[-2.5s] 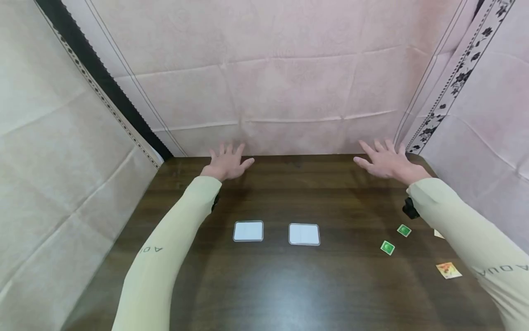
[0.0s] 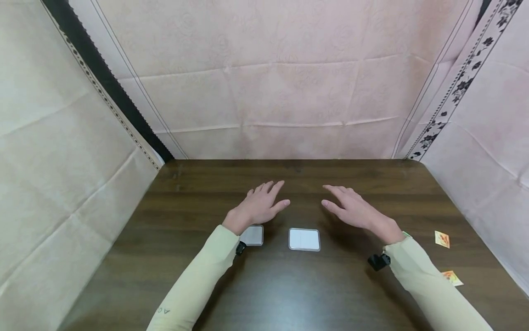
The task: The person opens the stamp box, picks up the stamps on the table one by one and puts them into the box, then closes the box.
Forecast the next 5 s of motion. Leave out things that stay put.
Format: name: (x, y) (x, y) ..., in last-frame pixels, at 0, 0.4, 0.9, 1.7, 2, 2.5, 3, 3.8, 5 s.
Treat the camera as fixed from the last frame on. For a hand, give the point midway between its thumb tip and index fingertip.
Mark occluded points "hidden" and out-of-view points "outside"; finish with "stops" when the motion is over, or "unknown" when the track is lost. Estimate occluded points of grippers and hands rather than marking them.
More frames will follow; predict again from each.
right hand: (321, 194) (320, 201) (318, 207) (314, 219) (311, 225) (308, 232) (306, 236) (304, 242) (303, 241)

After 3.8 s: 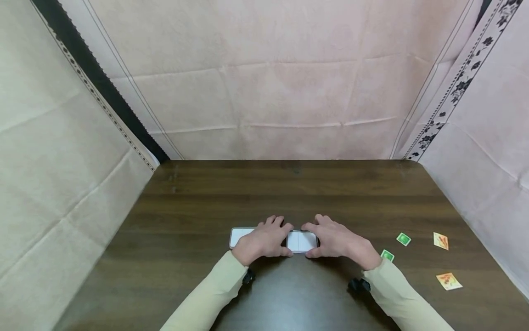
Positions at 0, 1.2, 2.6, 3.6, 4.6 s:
clear plastic box lid: (303, 241) (302, 242) (304, 239) (310, 230) (308, 222)
right hand: (302, 244) (301, 243) (307, 240) (312, 232) (310, 225)

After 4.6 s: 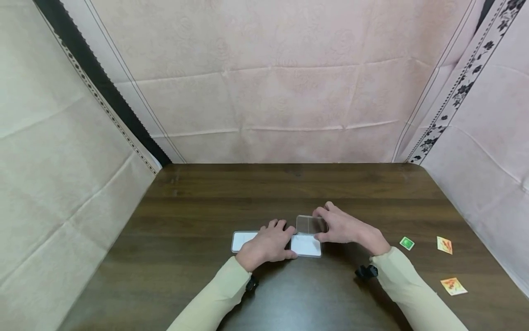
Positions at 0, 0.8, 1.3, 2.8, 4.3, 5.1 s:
left hand: (294, 245) (294, 244) (294, 244) (294, 244) (292, 243) (279, 235)
right hand: (312, 228) (309, 222) (307, 220) (305, 224) (304, 218) (295, 217)

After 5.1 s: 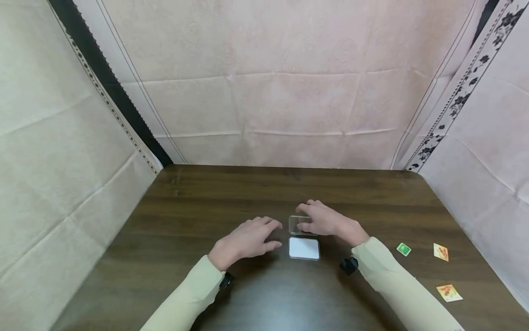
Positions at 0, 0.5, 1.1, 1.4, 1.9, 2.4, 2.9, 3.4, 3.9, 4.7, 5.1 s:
left hand: (279, 237) (264, 233) (247, 238) (243, 240) (237, 242) stops
right hand: (295, 220) (288, 225) (280, 227) (274, 230) (261, 233) (252, 238) (247, 243) stops

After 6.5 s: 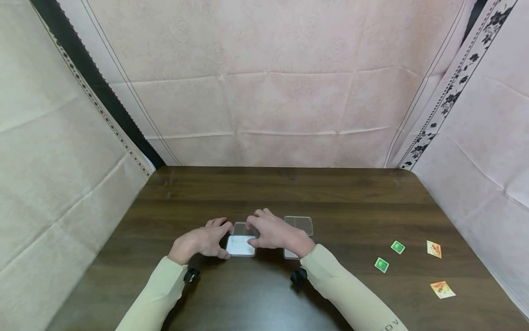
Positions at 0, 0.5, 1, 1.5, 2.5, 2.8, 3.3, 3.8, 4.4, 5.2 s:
clear plastic box lid: (246, 233) (247, 228) (247, 222) (248, 217) (245, 219) (244, 220) stops
right hand: (246, 236) (245, 231) (246, 225) (245, 221) (243, 222) (242, 224) (242, 226) (243, 227) (244, 226) (254, 223)

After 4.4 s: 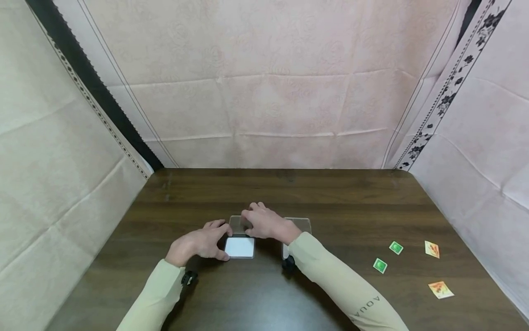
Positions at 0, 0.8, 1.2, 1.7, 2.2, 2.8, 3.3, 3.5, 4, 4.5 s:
left hand: (228, 248) (235, 243) (246, 244) (263, 243) (276, 244) (285, 247) stops
right hand: (242, 227) (253, 224) (261, 224) (274, 226) (294, 224) (319, 230) (338, 242) (346, 246) (360, 254) (377, 262)

